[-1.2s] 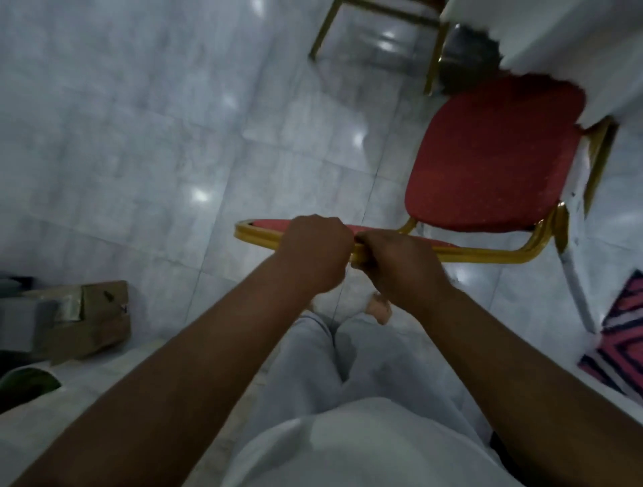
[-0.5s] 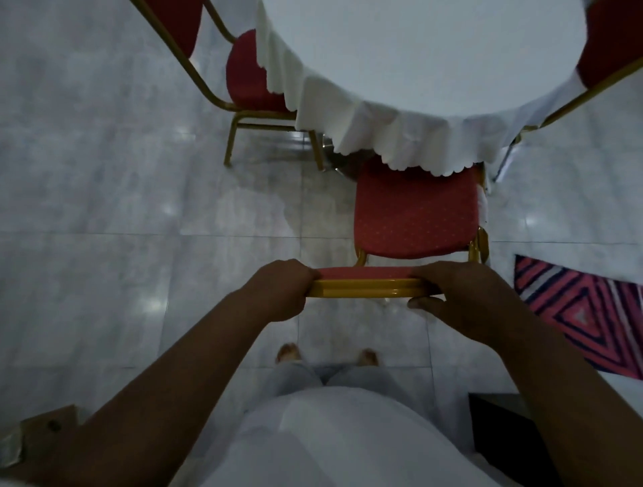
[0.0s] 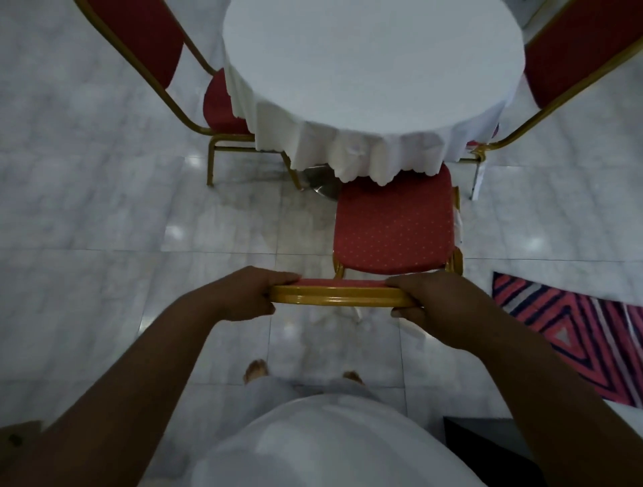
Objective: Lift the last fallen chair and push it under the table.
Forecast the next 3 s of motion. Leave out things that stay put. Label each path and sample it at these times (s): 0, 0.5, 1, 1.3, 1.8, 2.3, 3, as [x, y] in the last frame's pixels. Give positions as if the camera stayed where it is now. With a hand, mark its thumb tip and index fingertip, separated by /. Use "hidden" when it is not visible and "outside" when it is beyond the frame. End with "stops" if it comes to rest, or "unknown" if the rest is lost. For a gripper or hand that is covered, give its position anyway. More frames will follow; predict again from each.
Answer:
red padded chair with gold frame: [387, 246] [430, 256] [392, 250] [388, 249] [398, 250] [391, 234] [389, 201]
left hand: [272, 308]/[297, 273] [309, 297]/[338, 272] [323, 291]/[343, 268] [329, 288]/[347, 270] [372, 263]/[347, 227] [367, 236]/[345, 205] [363, 190]/[344, 166]
right hand: [389, 310]/[378, 293] [469, 331]/[454, 301] [466, 313]/[453, 289] [463, 311]/[451, 287] [450, 271]/[456, 240] [440, 240]/[444, 216] [434, 191]/[439, 177]

